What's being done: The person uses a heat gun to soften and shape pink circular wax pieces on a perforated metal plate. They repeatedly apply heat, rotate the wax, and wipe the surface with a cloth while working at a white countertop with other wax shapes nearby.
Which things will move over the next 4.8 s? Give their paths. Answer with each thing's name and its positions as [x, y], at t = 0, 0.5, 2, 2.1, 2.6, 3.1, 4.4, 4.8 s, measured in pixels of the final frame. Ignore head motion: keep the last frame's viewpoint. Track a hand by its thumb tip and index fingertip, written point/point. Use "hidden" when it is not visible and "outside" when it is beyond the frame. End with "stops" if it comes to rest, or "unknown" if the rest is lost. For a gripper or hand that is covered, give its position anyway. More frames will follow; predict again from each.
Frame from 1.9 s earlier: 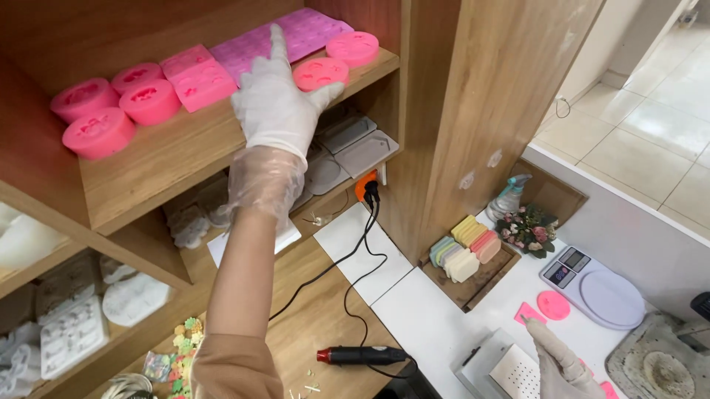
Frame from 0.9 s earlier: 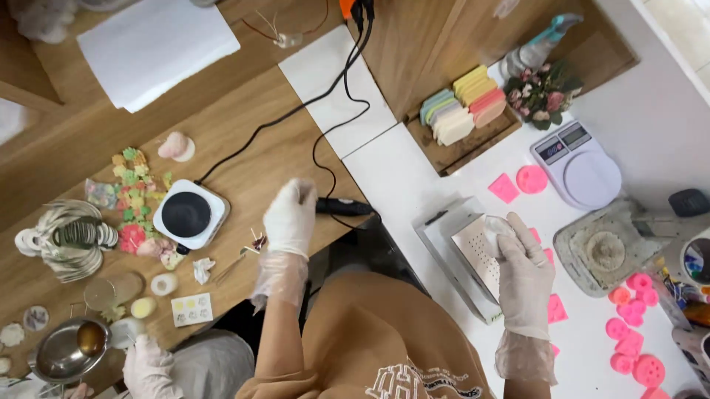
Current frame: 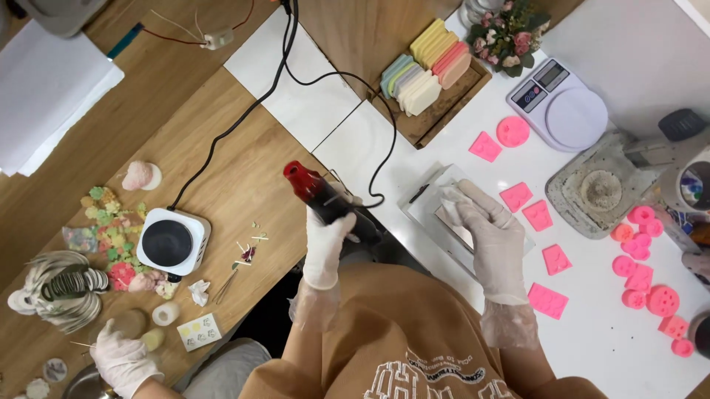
black heat gun with red nozzle: [330, 204] [350, 221] [361, 206] [361, 206] [369, 209] [363, 211] [360, 211] [367, 217]
small white wiping cloth: [453, 204] [386, 205] [405, 226] [405, 227] [407, 229] [401, 228] [419, 194] [394, 209]
left hand: [351, 217]/[339, 190] [348, 254]/[355, 207] [386, 224]/[356, 186] [387, 226]/[356, 186] [395, 231]/[368, 188] [388, 232]/[361, 195] [340, 196]/[376, 208] [364, 208]/[380, 196]
right hand: [464, 205]/[462, 185] [425, 196]/[386, 182] [407, 204]/[397, 198] [406, 202]/[392, 199] [410, 203]/[398, 210] [409, 209]/[395, 217] [421, 195]/[421, 177] [398, 202]/[393, 191]

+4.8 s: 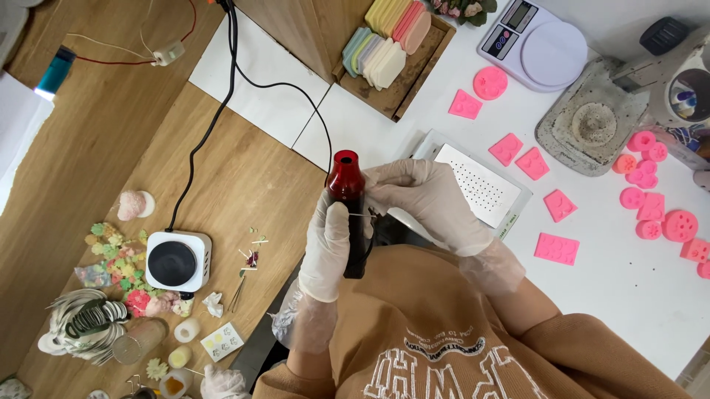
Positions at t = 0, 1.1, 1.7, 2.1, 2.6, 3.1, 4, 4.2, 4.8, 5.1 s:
black heat gun with red nozzle: [349, 213] [259, 192] [248, 193] [265, 221] [293, 205] [308, 177] [297, 182] [304, 189] [320, 188] [320, 188]
small white wiping cloth: [374, 197] [437, 164] [457, 167] [459, 165] [456, 165] [457, 174] [462, 180] [458, 181] [443, 172] [445, 172]
left hand: [340, 207]/[357, 188] [271, 184]/[255, 190] [264, 182]/[248, 184] [265, 193]/[261, 212] [297, 176]/[314, 191] [318, 185]/[307, 158] [302, 197]/[294, 164] [308, 200]/[303, 179] [281, 190]/[273, 190] [289, 183]/[278, 180]
right hand: [375, 191]/[368, 180] [447, 160]/[432, 154] [468, 162]/[455, 155] [468, 160]/[456, 153] [465, 163]/[456, 153] [464, 172]/[453, 168] [471, 179]/[456, 172] [467, 180]/[451, 173] [451, 170]/[438, 164] [454, 174]/[442, 181]

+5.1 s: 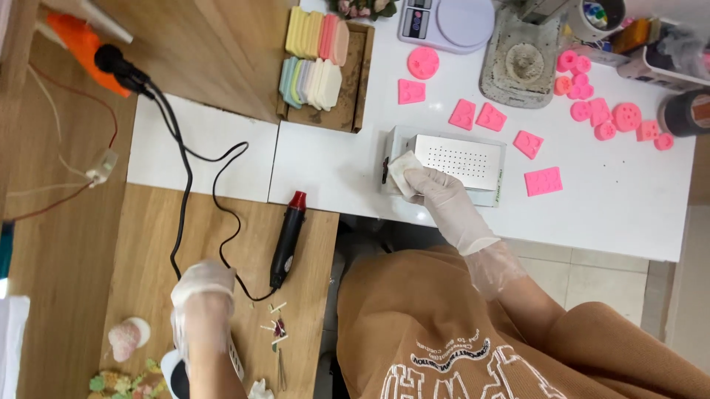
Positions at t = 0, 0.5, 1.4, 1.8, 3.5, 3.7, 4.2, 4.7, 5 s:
small white wiping cloth: [404, 174] [463, 202] [667, 215] [653, 200] [608, 138] [620, 145] [643, 214] [645, 185] [631, 167]
flat round pink mold: [423, 62] [423, 62] [423, 62] [423, 62] [423, 62] [423, 62] [441, 75] [483, 64] [534, 93]
left hand: [259, 248]/[247, 246] [452, 185]/[449, 181] [679, 197]/[661, 196] [680, 188]/[650, 176] unknown
right hand: [413, 173]/[404, 182] [468, 207]/[454, 202] [679, 220]/[667, 215] [660, 201]/[648, 197] [627, 141]/[612, 136] [636, 149]/[617, 142] [657, 221]/[646, 219] [662, 192]/[649, 187] [646, 176]/[635, 171]

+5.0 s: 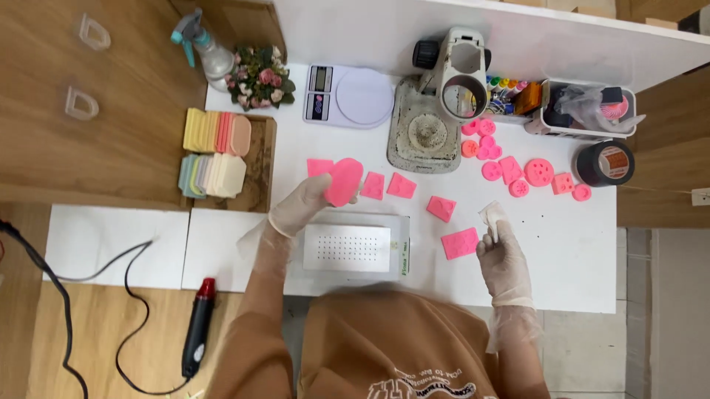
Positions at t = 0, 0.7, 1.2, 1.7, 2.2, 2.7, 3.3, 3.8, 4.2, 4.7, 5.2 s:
black heat gun with red nozzle: [199, 328] [199, 328] [206, 337] [210, 331] [213, 346] [195, 338] [244, 334] [336, 316] [315, 293] [268, 325] [259, 332]
small white wiping cloth: [493, 218] [461, 216] [428, 221] [377, 280] [376, 251] [380, 272] [380, 264] [355, 271] [356, 250] [336, 272] [364, 263]
flat round pink mold: [344, 182] [342, 275] [342, 275] [342, 275] [342, 275] [342, 275] [342, 275] [336, 275] [333, 266] [282, 293] [272, 298]
left hand: [318, 170]/[352, 184] [336, 277]/[311, 261] [179, 360]/[217, 344] [189, 349]/[208, 347] [190, 364]/[203, 351] [167, 345]/[185, 329] [213, 324]/[225, 320] [323, 292]/[331, 283] [325, 274]/[315, 261] [261, 300]/[266, 287] [248, 310]/[256, 295]
right hand: [503, 227]/[498, 221] [471, 220]/[463, 211] [435, 224]/[431, 217] [387, 293]/[372, 278] [391, 269]/[376, 253] [399, 291]/[378, 270] [398, 282]/[376, 265] [371, 288]/[350, 276] [380, 272]/[352, 255] [361, 285]/[333, 272] [381, 282]/[356, 262]

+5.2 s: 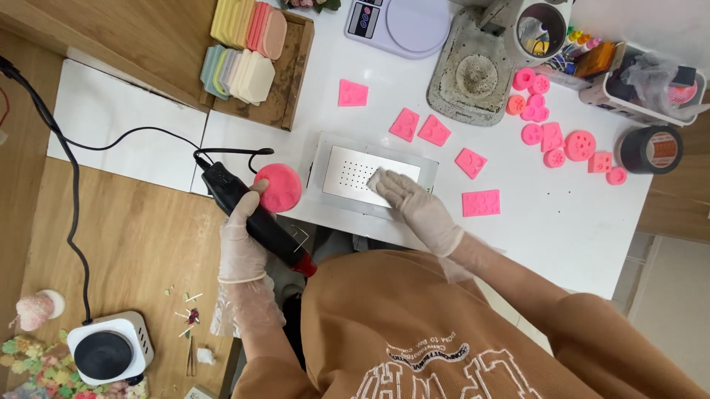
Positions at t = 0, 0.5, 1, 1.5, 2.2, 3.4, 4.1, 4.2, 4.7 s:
black heat gun with red nozzle: [259, 219] [268, 215] [333, 204] [348, 199] [306, 186] [282, 132] [277, 123] stops
small white wiping cloth: [377, 180] [331, 150] [400, 198] [456, 201] [469, 184] [391, 173] stops
flat round pink mold: [277, 187] [287, 184] [356, 181] [377, 190] [360, 169] stops
left hand: [250, 194]/[260, 184] [261, 192]/[270, 182] [343, 174]/[340, 173] [371, 189]/[329, 178] [259, 161]/[269, 140] [280, 99]/[276, 82] [271, 86]/[269, 71] [270, 86]/[268, 70] [277, 78]/[279, 73]
right hand: [390, 204]/[370, 176] [356, 183]/[328, 158] [420, 216]/[398, 195] [467, 216]/[452, 199] [472, 195]/[467, 178] [391, 182]/[395, 166] [389, 186]/[394, 167] stops

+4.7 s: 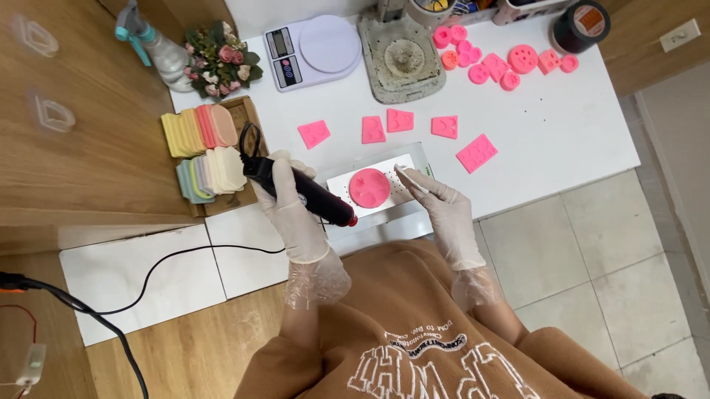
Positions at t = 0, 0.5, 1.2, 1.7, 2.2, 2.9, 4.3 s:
small white wiping cloth: [407, 177] [429, 226] [429, 200] [428, 178] [398, 182] [397, 185] [409, 192]
left hand: [285, 160]/[282, 156] [266, 166]/[258, 154] [266, 162]/[270, 154] [256, 166]/[265, 154] [277, 159]/[279, 151] [276, 158]/[279, 149] [278, 160]/[283, 153]
right hand: [415, 190]/[408, 173] [444, 249]/[417, 227] unknown

